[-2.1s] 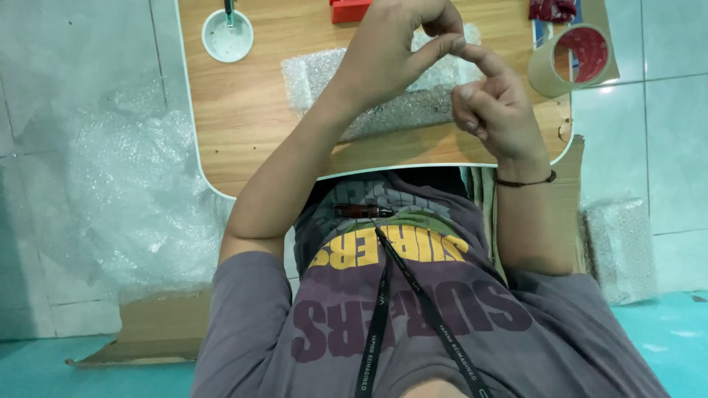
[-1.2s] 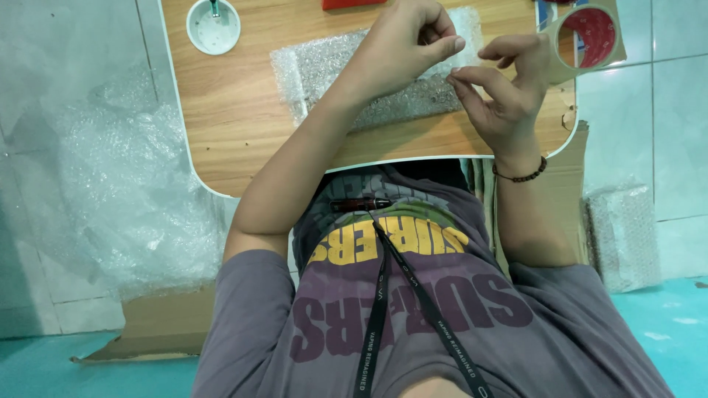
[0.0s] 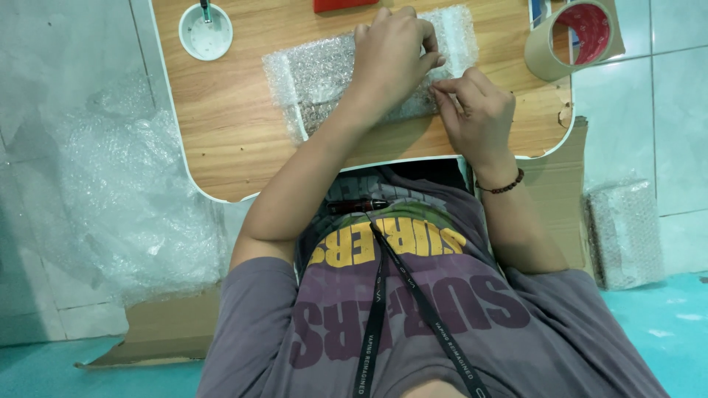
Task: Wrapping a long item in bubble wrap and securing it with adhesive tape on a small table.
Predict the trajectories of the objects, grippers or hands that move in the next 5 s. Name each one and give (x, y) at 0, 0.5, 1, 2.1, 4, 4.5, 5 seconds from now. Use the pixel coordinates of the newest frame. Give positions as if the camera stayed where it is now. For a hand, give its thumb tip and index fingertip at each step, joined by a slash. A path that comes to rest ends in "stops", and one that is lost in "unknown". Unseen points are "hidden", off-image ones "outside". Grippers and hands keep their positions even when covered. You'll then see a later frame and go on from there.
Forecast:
red tape dispenser: (344, 4) (344, 4) (344, 4) (344, 4) outside outside outside
left hand: (441, 59)/(426, 56) (431, 63)/(423, 26) (414, 117)/(410, 59) (427, 109)/(431, 61) outside (323, 6)/outside (327, 8)/outside

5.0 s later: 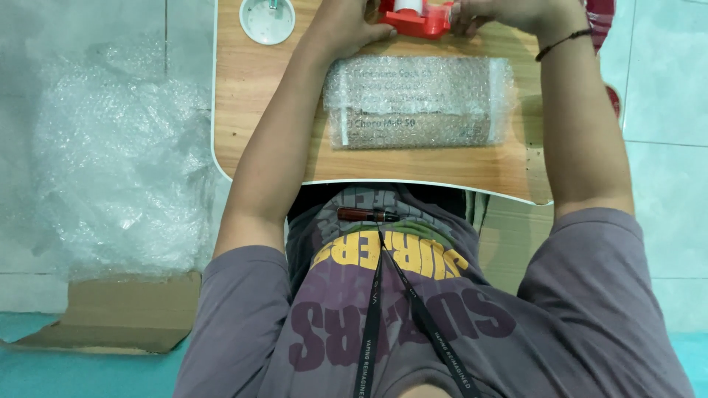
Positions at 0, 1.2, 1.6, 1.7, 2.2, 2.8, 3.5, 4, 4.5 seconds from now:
small piece of clear tape: hidden hidden hidden hidden (448, 59) (441, 116) stops
left hand: (393, 35)/(378, 15) (390, 23)/(372, 20) outside (391, 1)/(383, 2) (455, 57)/(447, 50) (447, 92)/(437, 109) (435, 108)/(427, 103) stops
right hand: (462, 12)/(455, 21) (474, 6)/(460, 24) outside/(484, 25) (523, 38)/(479, 48) (499, 71)/(451, 62) (443, 133)/(466, 121) (437, 127)/(441, 128) stops

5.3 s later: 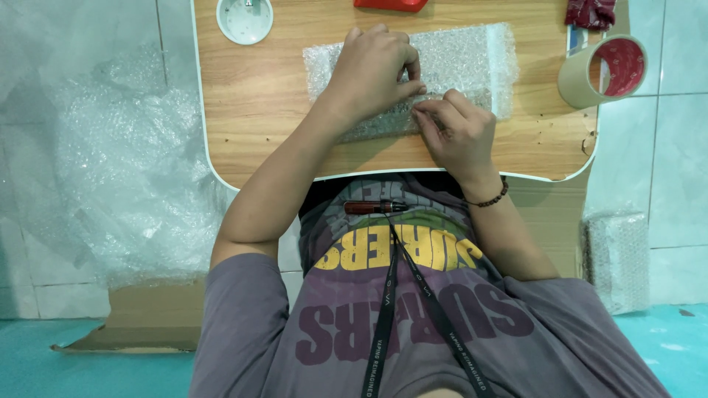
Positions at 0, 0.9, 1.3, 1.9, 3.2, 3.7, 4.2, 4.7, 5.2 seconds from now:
left hand: (418, 86)/(408, 81) (414, 78)/(408, 52) (419, 65)/(408, 52) (419, 89)/(410, 57) (366, 10)/outside (370, 16)/outside (372, 13)/outside (371, 21)/outside (367, 18)/outside

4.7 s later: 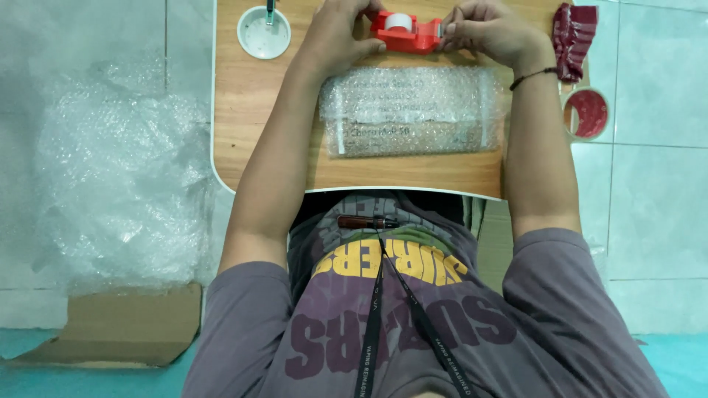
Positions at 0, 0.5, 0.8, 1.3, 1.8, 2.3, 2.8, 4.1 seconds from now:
red tape dispenser: (407, 33) (404, 25) (398, 31) (400, 27) (393, 39) stops
small piece of clear tape: hidden hidden hidden (448, 13) (428, 94) (351, 121) (370, 118) (367, 121)
left hand: (383, 45)/(380, 13) (379, 41)/(372, 9) (375, 47)/(374, 15) (384, 16)/outside (430, 89)/(424, 80) (356, 105)/(349, 104) (367, 107)/(362, 104) (365, 110)/(359, 109)
right hand: (452, 24)/(447, 28) (440, 29)/(438, 28) (437, 42)/(440, 40) (449, 61)/(446, 21) (432, 139)/(425, 95) (390, 141)/(384, 121) (373, 149)/(377, 128) (376, 130)/(375, 126)

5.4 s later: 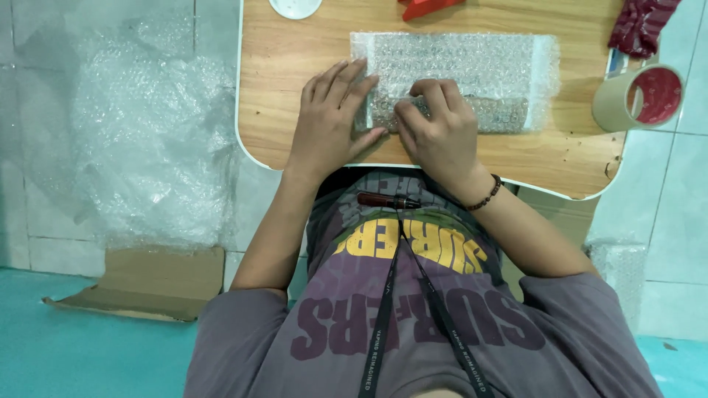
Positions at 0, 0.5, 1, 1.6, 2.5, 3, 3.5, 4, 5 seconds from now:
long bubble-wrapped package: (451, 82) (451, 82) (451, 82) (451, 82) (451, 82) (454, 82) (475, 55) (535, 80) (497, 58)
red tape dispenser: (429, 8) (429, 8) (429, 8) (429, 8) (429, 8) (429, 8) (429, 8) (429, 8) outside
left hand: (385, 127)/(376, 75) (389, 121)/(396, 78) (385, 119)/(389, 106) (393, 126)/(402, 80) (380, 125)/(349, 79) (376, 122)/(343, 80) (359, 131)/(321, 87) (367, 129)/(341, 85) (396, 3)/outside
right hand: (400, 110)/(402, 107) (398, 110)/(400, 105) (413, 157)/(412, 150) (430, 129)/(452, 73) (500, 130)/(533, 103) (444, 141)/(467, 69) (534, 96)/(538, 76) (581, 80)/(565, 93) (540, 94)/(563, 63)

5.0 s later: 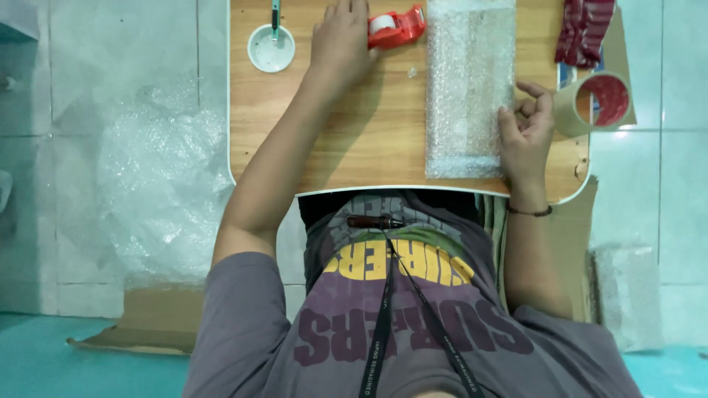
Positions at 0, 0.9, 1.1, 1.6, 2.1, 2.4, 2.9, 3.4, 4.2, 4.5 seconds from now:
long bubble-wrapped package: (470, 86) (470, 86) (470, 86) (470, 86) (470, 86) (470, 86) (439, 86) (427, 89) (425, 111) (426, 96)
red tape dispenser: (395, 29) (349, 53) (350, 55) (365, 60) (540, 17) (528, 26) (543, 17) stops
left hand: (370, 49)/(357, 15) (354, 15)/(341, 8) (346, 12)/(347, 23) (341, 3)/(346, 47) (341, 3)/(347, 45) (339, 5)/(342, 44) (373, 44)/(373, 43) (383, 50)/(377, 21) (371, 74)/(364, 27) (377, 151)/(380, 118)
right hand: (504, 112)/(519, 83) (482, 111)/(500, 80) (395, 116)/(420, 56) (368, 82)/(386, 10) (543, 12)/(556, 17) (521, 1)/(539, 26) (454, 82)/(482, 40) (449, 78)/(464, 45) (461, 132)/(473, 90) (460, 147)/(469, 115)

